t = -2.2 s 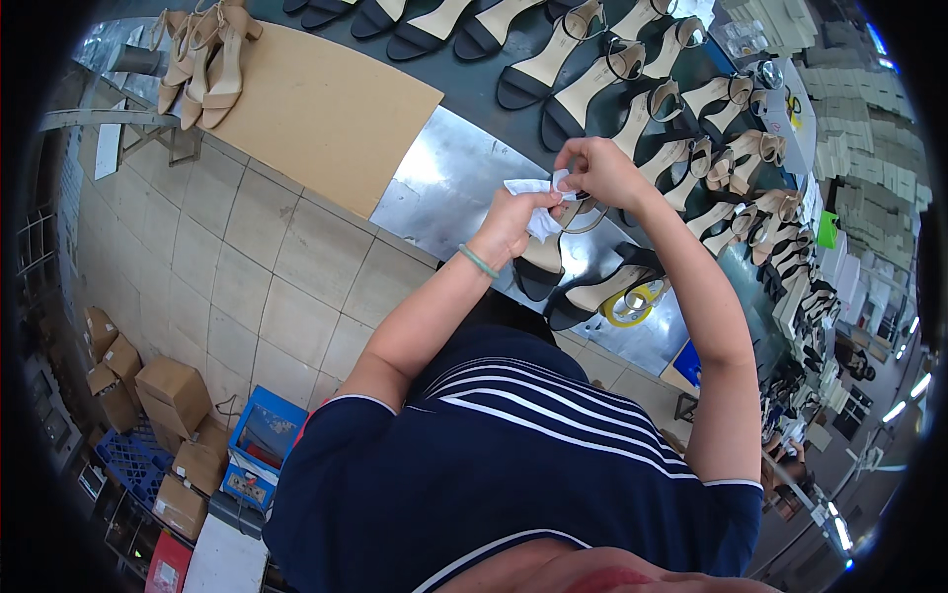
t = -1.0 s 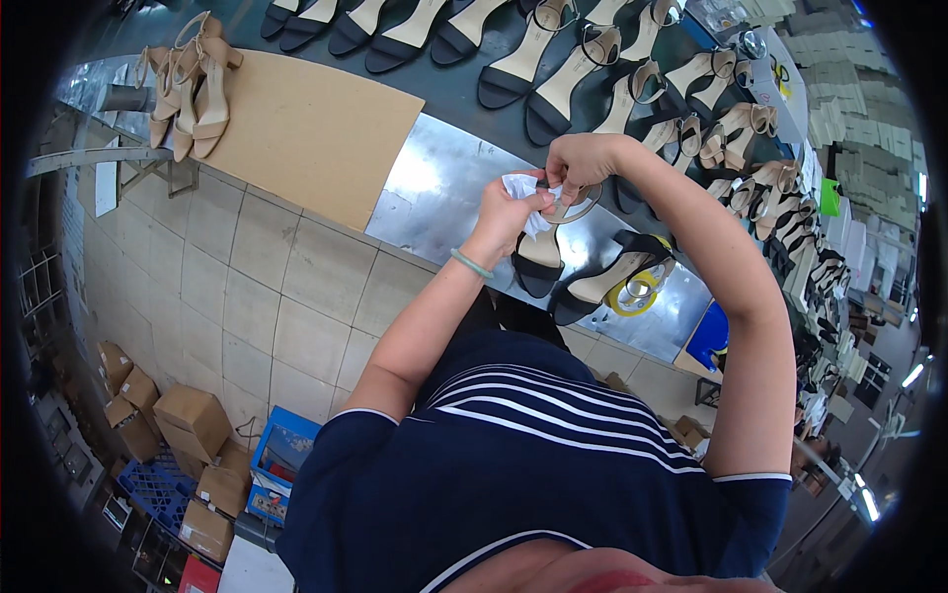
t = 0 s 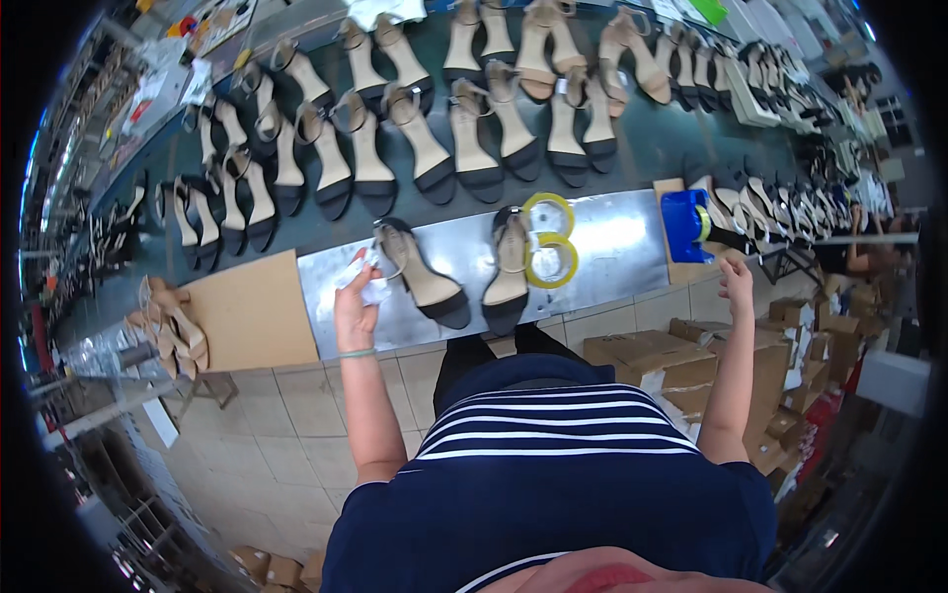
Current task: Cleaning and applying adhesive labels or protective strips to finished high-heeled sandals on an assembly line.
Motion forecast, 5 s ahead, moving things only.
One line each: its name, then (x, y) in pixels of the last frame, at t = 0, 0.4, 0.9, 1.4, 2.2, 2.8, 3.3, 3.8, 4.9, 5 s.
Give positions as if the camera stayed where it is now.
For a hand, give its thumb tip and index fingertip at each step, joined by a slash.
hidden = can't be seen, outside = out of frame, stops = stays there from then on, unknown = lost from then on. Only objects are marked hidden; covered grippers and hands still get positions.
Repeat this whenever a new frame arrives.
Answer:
black high-heeled sandal: (424, 277) (400, 275) (383, 273) (382, 275) (375, 272) (415, 277) (404, 299) (406, 297) stops
bunch of white tissue paper: (360, 276) (345, 282) (335, 278) (330, 277) (324, 277) (353, 281) (364, 286) (376, 280) stops
strip of clear tape: hidden hidden hidden (699, 260) (680, 256) (561, 262) (371, 276) (381, 259) (386, 267) (386, 275)
left hand: (367, 269)/(363, 253) (338, 267)/(340, 258) (323, 265)/(327, 260) (320, 266)/(324, 262) (314, 264)/(316, 259) (356, 274)/(355, 266) (371, 272)/(375, 258) (380, 267)/(387, 250) stops
right hand: (717, 256)/(722, 252) (714, 243)/(705, 246) (706, 237)/(697, 239) (702, 269)/(699, 271) (672, 266)/(672, 269) (654, 274)/(662, 273) (378, 274)/(380, 263) (390, 261)/(394, 251) (395, 272)/(394, 261) (388, 280)/(389, 266)

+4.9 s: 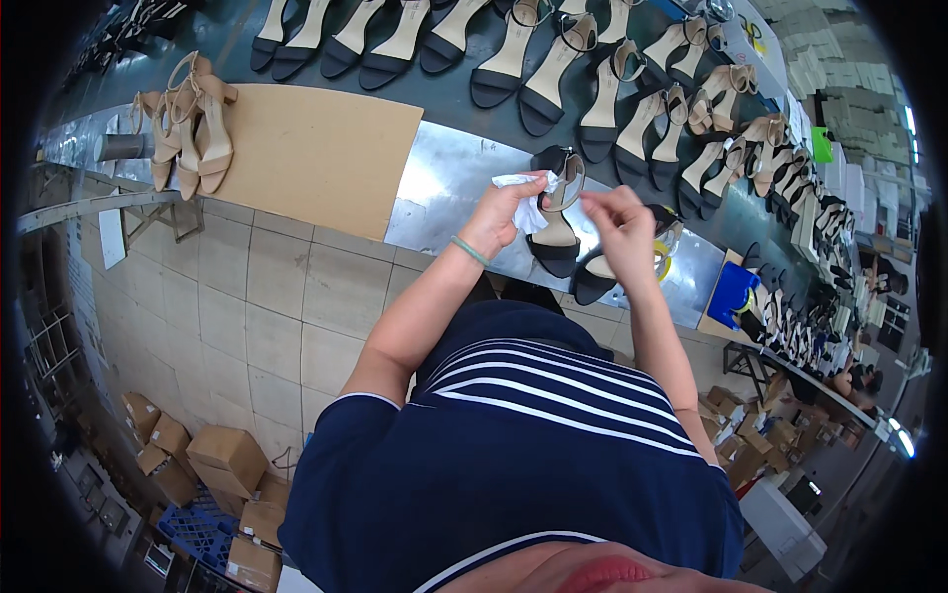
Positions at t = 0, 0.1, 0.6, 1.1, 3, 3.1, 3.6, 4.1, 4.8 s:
black high-heeled sandal: (554, 225) (556, 225) (557, 219) (554, 218) (573, 229) (576, 231) (590, 234) (593, 240) (603, 251)
black high-heeled sandal: (598, 270) (598, 270) (598, 270) (598, 270) (620, 263) (620, 258) (630, 240) (612, 234) (559, 197)
bunch of white tissue paper: (524, 200) (526, 200) (530, 204) (519, 199) (503, 212) (509, 215) (533, 222) (472, 218) (478, 244)
strip of clear tape: (573, 196) (563, 201) (554, 179) (555, 183) hidden hidden hidden hidden hidden
left hand: (543, 180)/(548, 175) (545, 179)/(549, 176) (546, 184)/(550, 175) (542, 176)/(546, 185) (523, 188)/(523, 175) (536, 192)/(538, 184) (563, 201)/(567, 194) (501, 196)/(506, 196) (513, 203)/(514, 201)
right hand: (584, 207)/(585, 196) (566, 208)/(569, 195) (552, 181)/(553, 188) (554, 190)/(555, 190) (627, 251)/(639, 231) (625, 242)/(634, 226) (588, 214)/(599, 196) (581, 202)/(574, 193) (541, 277)/(542, 273)

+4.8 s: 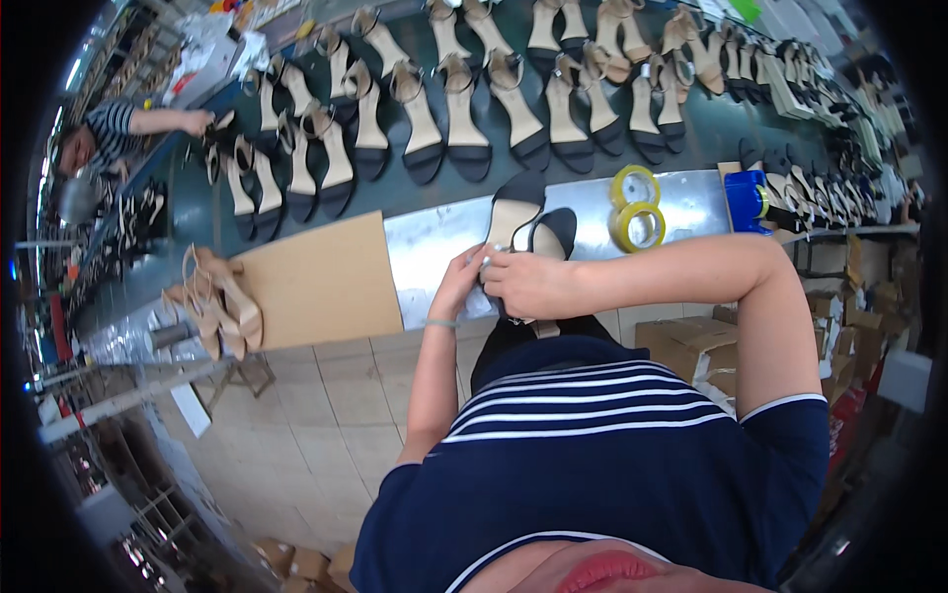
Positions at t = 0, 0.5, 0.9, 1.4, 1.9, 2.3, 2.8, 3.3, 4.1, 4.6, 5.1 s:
black high-heeled sandal: (545, 252) (534, 272) (561, 237) stops
black high-heeled sandal: (512, 222) (506, 235) (494, 235) stops
bunch of white tissue paper: (477, 296) (482, 305) (506, 312) (506, 342) (571, 367) (605, 347) (604, 362) (597, 355) (567, 320) (549, 335) (562, 339)
small white tissue sheet: hidden hidden hidden hidden (622, 330) (644, 336) (644, 328) (633, 330) (602, 308) (590, 322) (602, 328)
left hand: (484, 249)/(490, 245) (490, 257)/(496, 252) (489, 267)/(496, 261) (488, 328)/(483, 305) (581, 349)/(576, 326) (636, 336)/(627, 337) (619, 343)/(613, 318) (622, 332)/(619, 324) (595, 319)/(589, 309) (582, 330)/(579, 318) (592, 333)/(583, 316)
right hand: (520, 300)/(522, 295) (549, 279)/(561, 267) (579, 250)/(574, 228) (614, 297)/(605, 283) (638, 322)/(636, 323) (655, 329)/(647, 322) (659, 319)/(651, 313) (647, 322)/(637, 324) (608, 310)/(604, 304) (602, 318)/(598, 310) (612, 325)/(608, 316)

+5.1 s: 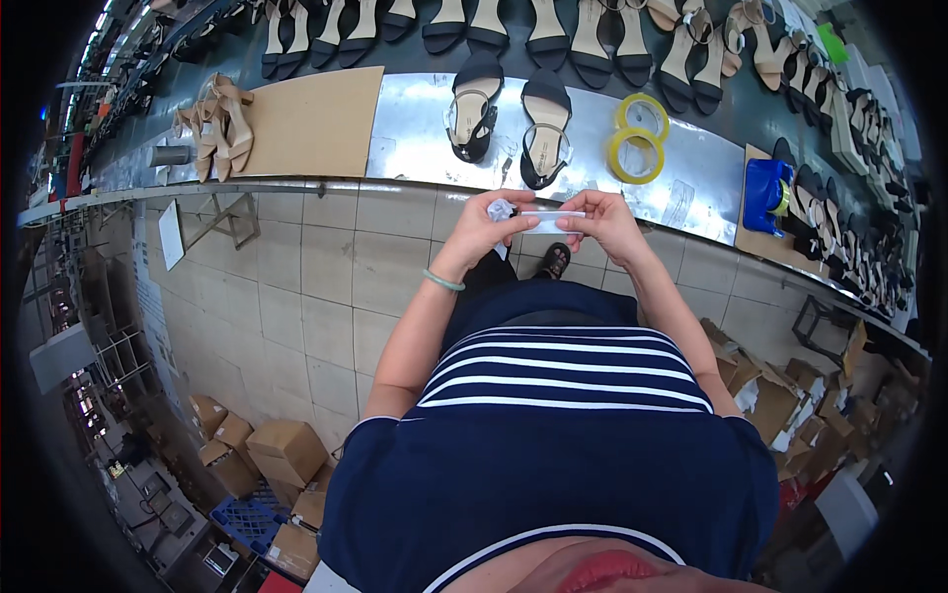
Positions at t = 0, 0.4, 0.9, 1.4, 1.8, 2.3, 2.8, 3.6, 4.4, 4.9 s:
bunch of white tissue paper: (501, 213) (513, 226) (511, 226) (507, 229) (520, 235) (526, 219) (526, 227) (527, 225) (524, 202) (515, 210)
small white tissue sheet: (550, 221) (566, 215) (561, 219) (557, 224) (571, 226) (568, 225) (566, 211) (566, 220) (555, 204) (546, 194)
left hand: (535, 218)/(534, 202) (545, 223)/(548, 212) (539, 222)/(545, 208) (538, 221)/(542, 219) (555, 226)/(554, 232) (560, 220)/(560, 208) (555, 213)/(556, 210) (557, 222)/(558, 203) (538, 190)/(529, 186) (538, 194)/(528, 183)
right hand: (562, 223)/(562, 213) (576, 217)/(572, 209) (576, 220)/(566, 213) (576, 222)/(568, 218) (576, 231)/(568, 218) (573, 212)/(565, 214) (566, 208)/(567, 201) (582, 215)/(576, 201) (563, 204)/(567, 200) (552, 189)/(553, 187)

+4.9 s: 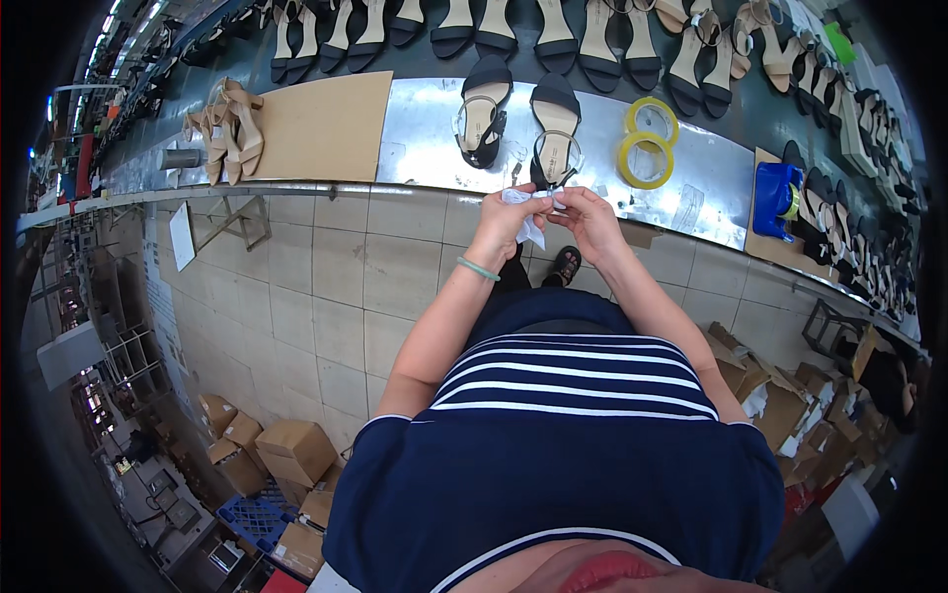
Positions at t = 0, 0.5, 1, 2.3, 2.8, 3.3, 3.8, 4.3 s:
small white tissue sheet: (555, 200) (549, 199) (550, 203) (547, 208) (543, 212) (551, 205) (548, 206) (528, 203)
left hand: (547, 200)/(537, 189) (546, 201)/(541, 195) (538, 200)/(543, 198) (546, 208)/(546, 207) (541, 202)/(541, 207) (543, 209)/(543, 200) (542, 212)/(543, 208) (530, 209)/(529, 204)
right hand: (561, 196)/(562, 194) (556, 199)/(557, 198) (557, 201)/(554, 198) (552, 204)/(547, 210) (547, 206)/(545, 210) (550, 204)/(548, 207) (549, 206)/(543, 208) (794, 241)/(788, 243)

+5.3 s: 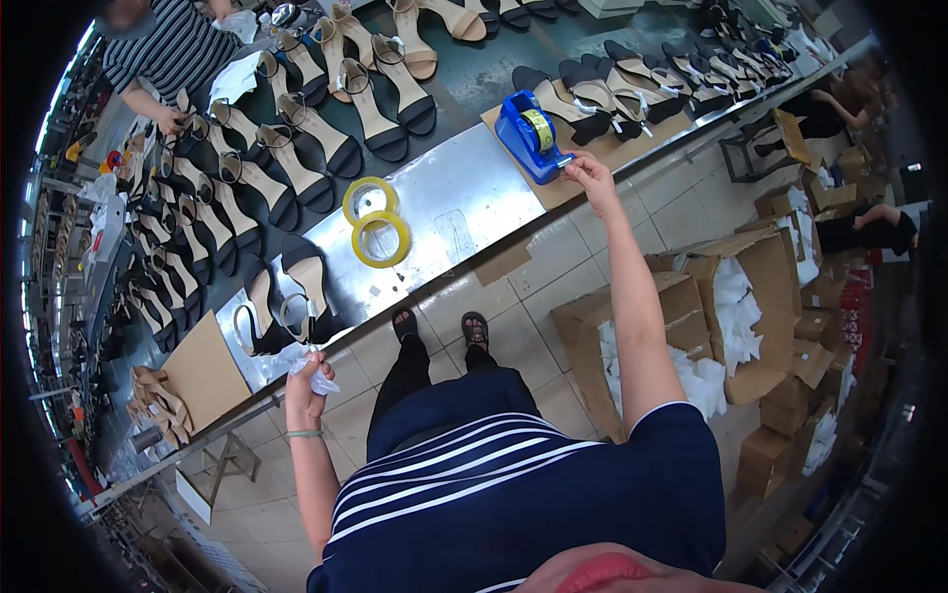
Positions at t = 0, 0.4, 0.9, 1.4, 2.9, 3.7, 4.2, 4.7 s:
bunch of white tissue paper: (307, 369) (315, 371) (329, 368) (333, 368) (332, 370) (338, 371) (336, 387) (317, 366)
small white tissue sheet: (313, 350) (310, 345) (324, 341) (325, 346) (334, 337) (331, 343) stops
strip of clear tape: (564, 162) (567, 176) (380, 319) (322, 354) (342, 334) (339, 336) stops
left hand: (313, 356)/(315, 353) (317, 344)/(320, 342) (326, 348)/(327, 343) (329, 346)/(333, 339) (327, 349)/(332, 340) (330, 346)/(332, 342) (330, 354)/(332, 350) (321, 349)/(326, 351)
right hand: (568, 168)/(566, 173) (567, 178)/(567, 180) (387, 322)/(384, 318) (333, 350)/(290, 319) (339, 336)/(320, 287) (333, 354)/(335, 343) (335, 342)/(341, 343) (334, 345)/(338, 345)

